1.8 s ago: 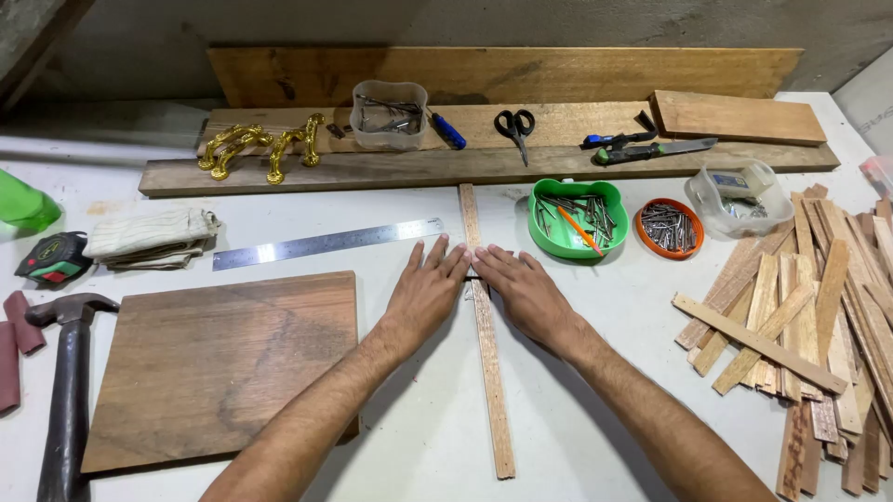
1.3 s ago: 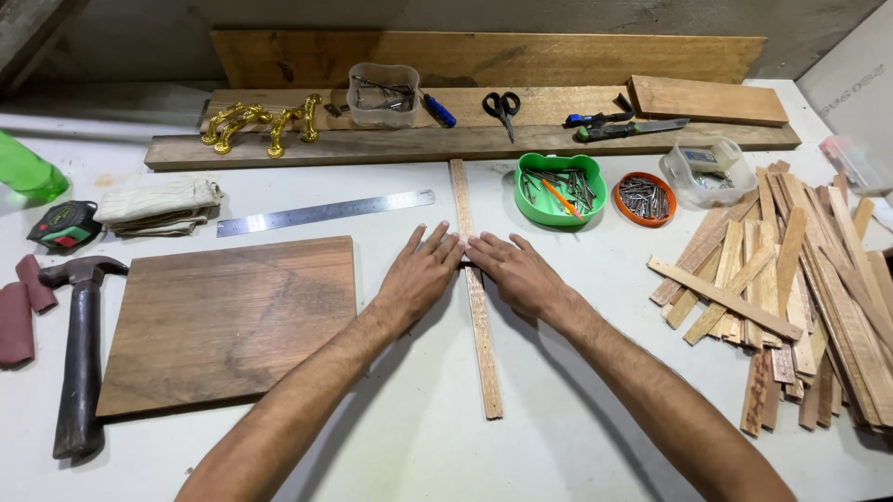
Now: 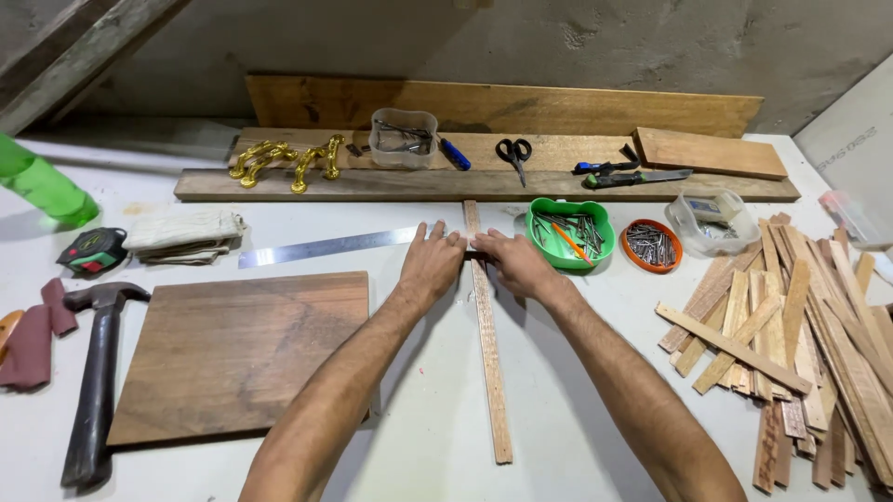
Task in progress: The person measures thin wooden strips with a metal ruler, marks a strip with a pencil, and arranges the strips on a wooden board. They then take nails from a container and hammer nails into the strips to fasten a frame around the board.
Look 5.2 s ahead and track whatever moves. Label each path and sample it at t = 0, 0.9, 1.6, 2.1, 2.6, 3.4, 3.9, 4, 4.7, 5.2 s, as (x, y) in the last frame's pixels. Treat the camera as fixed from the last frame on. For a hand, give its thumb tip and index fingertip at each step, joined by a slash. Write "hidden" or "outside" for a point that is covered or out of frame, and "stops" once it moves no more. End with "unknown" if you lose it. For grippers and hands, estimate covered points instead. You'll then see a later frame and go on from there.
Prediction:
folded sandpaper sheet with printed backing: (472, 251) (249, 313) (65, 408) (45, 429) stops
long thin reddish wooden strip: (487, 332) (487, 332) (487, 332) (487, 332) (487, 332) (490, 321) (489, 300) (471, 281) (263, 199) (243, 209)
left hand: (452, 253)/(458, 241) (170, 324)/(161, 332) outside (44, 356)/(5, 346) (347, 281)/(329, 262) (452, 295)/(484, 281) (456, 285)/(465, 275) (439, 268)/(447, 265) (201, 204)/(209, 187) (188, 202)/(191, 197)
right hand: (503, 264)/(474, 242) (241, 305)/(252, 309) (32, 397)/(44, 376) (133, 322)/(146, 311) (388, 280)/(396, 271) (494, 344)/(513, 344) (523, 339)/(531, 330) (518, 321)/(531, 308) (310, 201)/(307, 188) (291, 212)/(288, 205)

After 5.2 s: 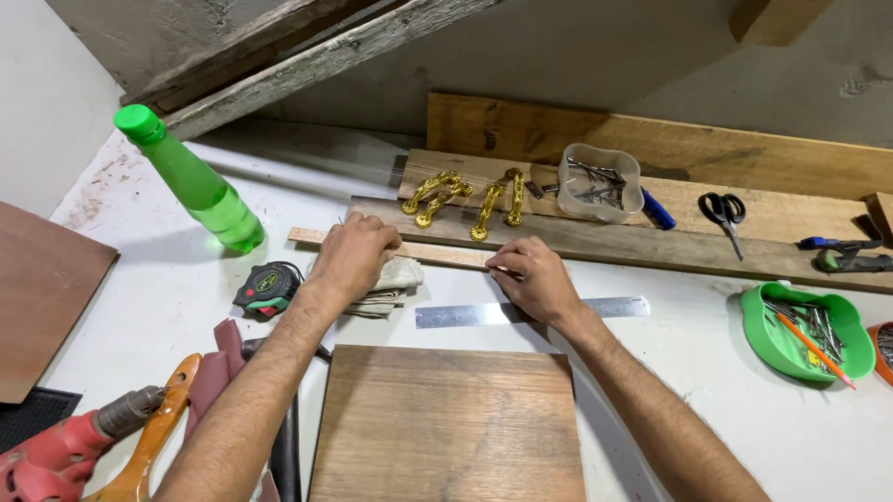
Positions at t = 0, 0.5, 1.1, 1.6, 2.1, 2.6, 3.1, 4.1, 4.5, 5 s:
left hand: (392, 253)/(394, 246) (408, 271)/(407, 247) (477, 371)/(470, 341) (602, 432)/(592, 400) outside outside outside outside outside outside
right hand: (494, 274)/(491, 265) (514, 283)/(515, 270) (595, 379)/(597, 355) (746, 471)/(746, 434) outside outside outside outside outside outside

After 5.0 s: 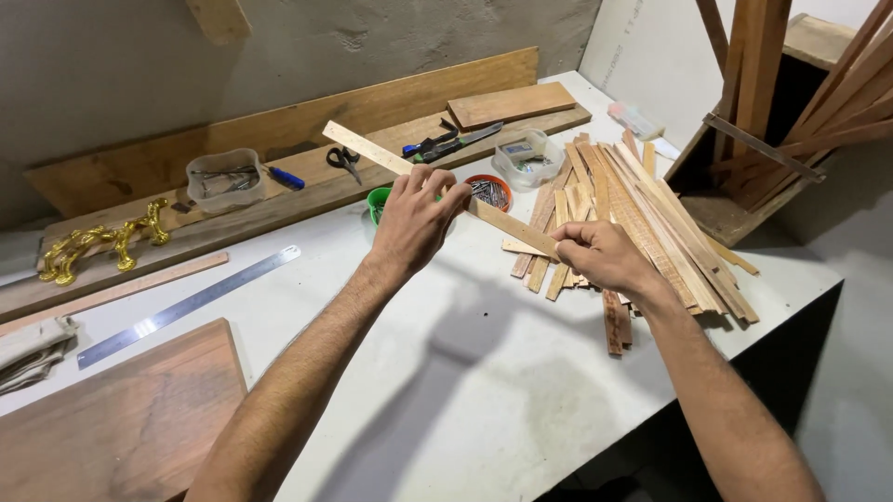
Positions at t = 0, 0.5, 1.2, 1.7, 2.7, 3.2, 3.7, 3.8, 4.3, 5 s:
long thin pale wooden strip: (467, 204) (384, 236) (86, 353) (62, 439) (233, 368) (267, 347) (247, 331) (243, 330) (247, 340) (254, 342)
rectangular dark wooden board: (112, 425) (112, 425) (112, 425) (121, 444) (263, 380) (278, 369) (270, 372) stops
left hand: (462, 205)/(462, 194) (424, 249)/(421, 233) (178, 333)/(158, 318) (37, 464)/(3, 461) (221, 391)/(189, 380) (243, 364)/(241, 356) (230, 351)/(225, 339) (229, 350)/(224, 338) (231, 359)/(227, 348) (303, 288)/(282, 269)
right hand: (561, 249)/(550, 255) (493, 261)/(489, 236) (257, 308)/(247, 286) (201, 380)/(194, 364) (337, 332)/(331, 317) (366, 322)/(361, 310) (346, 311)/(340, 299) (346, 312)/(339, 299) (346, 313)/(342, 302) (395, 277)/(390, 245)

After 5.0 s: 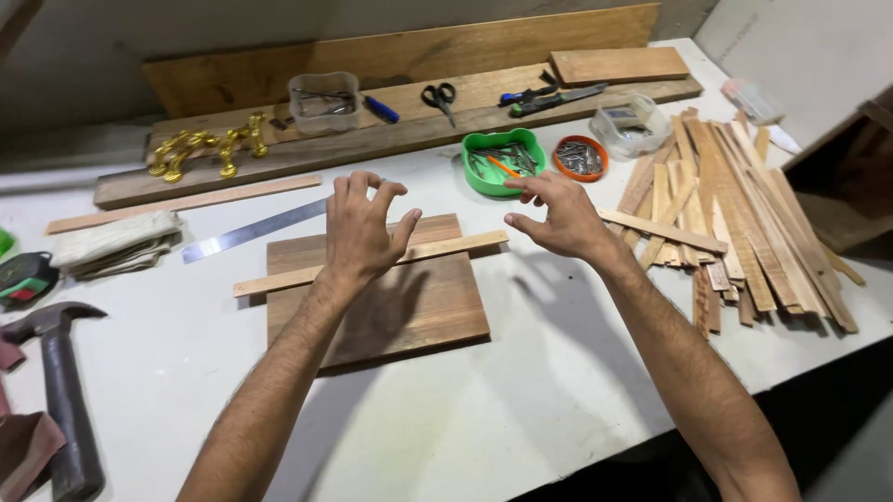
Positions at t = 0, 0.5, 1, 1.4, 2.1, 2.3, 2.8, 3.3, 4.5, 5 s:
long thin pale wooden strip: (391, 259) (391, 259) (391, 259) (391, 259) (391, 259) (391, 259) (366, 264) (361, 260) (350, 264) (350, 264)
orange pencil: (504, 169) (504, 169) (518, 171) (520, 166) (463, 193) (429, 221) (417, 240) (418, 241) (504, 200) (561, 203)
left hand: (417, 215)/(399, 193) (516, 181)/(506, 160) (494, 172)/(509, 163) (513, 161)/(515, 154) (395, 203)/(387, 153) (354, 250)/(340, 227) (358, 271)/(348, 266) (357, 268)/(346, 266) (418, 226)/(409, 219) (536, 221)/(538, 203)
right hand: (507, 219)/(506, 186) (568, 216)/(568, 192) (531, 187)/(531, 172) (531, 172)/(531, 168) (438, 219)/(439, 224) (402, 243)/(405, 244) (387, 253)/(391, 253) (389, 256)/(392, 255) (490, 225)/(489, 233) (559, 225)/(572, 239)

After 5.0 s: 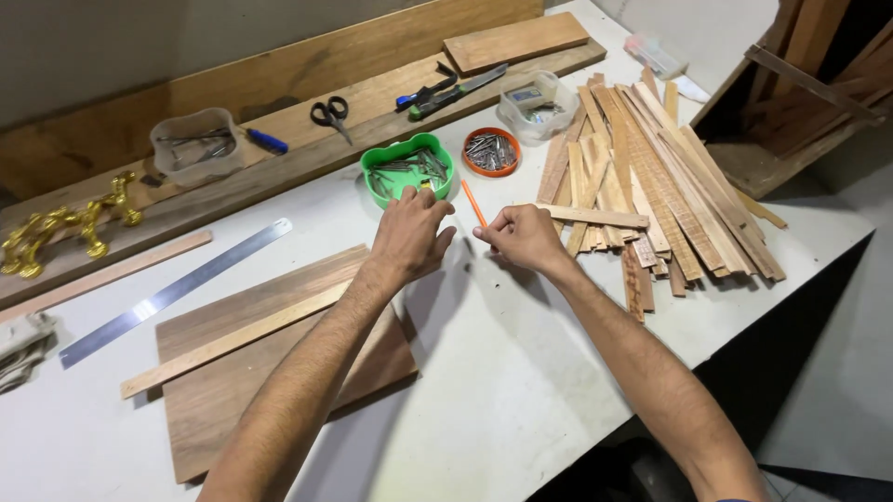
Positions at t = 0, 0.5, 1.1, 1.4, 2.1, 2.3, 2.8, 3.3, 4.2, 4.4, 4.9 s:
orange pencil: (474, 206) (490, 198) stops
metal ruler: (181, 289) (181, 289) (181, 289) (181, 289) (162, 303) (163, 301) (170, 291) (168, 298) (178, 297) (183, 291) (194, 288)
left hand: (450, 234)/(448, 213) (469, 230)/(467, 211) (333, 263)/(323, 244) (231, 304)/(214, 290) (114, 348)/(92, 325) (118, 342)/(99, 316) (116, 340)/(116, 335) (126, 343)/(106, 324) (102, 348)/(112, 323) (136, 334)/(118, 316) (136, 336)/(114, 321)
right hand: (475, 231)/(493, 242) (484, 221)/(500, 210) (359, 246)/(370, 224) (259, 293)/(270, 265) (210, 282)/(198, 264) (212, 278)/(200, 262) (215, 271)/(202, 259) (214, 278)/(198, 261) (219, 283)/(206, 264) (228, 281)/(214, 257) (233, 278)/(233, 255)

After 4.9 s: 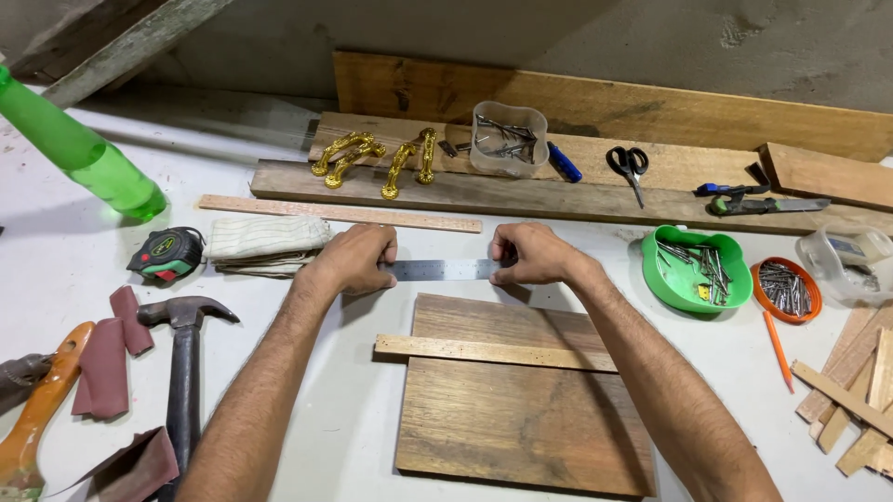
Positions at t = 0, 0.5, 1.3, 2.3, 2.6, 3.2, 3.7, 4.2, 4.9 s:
metal ruler: (453, 269) (492, 258) (532, 352) (501, 349) (551, 331) (609, 343) (601, 339) (610, 339) (488, 306)
left hand: (390, 285)/(382, 262) (418, 256)/(395, 248) (415, 334)/(396, 323) (385, 355)/(379, 338) (434, 325)/(426, 308) (512, 334)/(498, 322) (507, 332)/(492, 321) (504, 334)/(490, 324) (363, 329)/(333, 297)
right hand: (493, 280)/(501, 259) (550, 287)/(553, 279) (570, 378)/(551, 352) (525, 373)/(516, 350) (585, 363)/(576, 330) (657, 366)/(658, 341) (665, 373)/(668, 328) (692, 375)/(706, 337) (575, 336)/(578, 312)

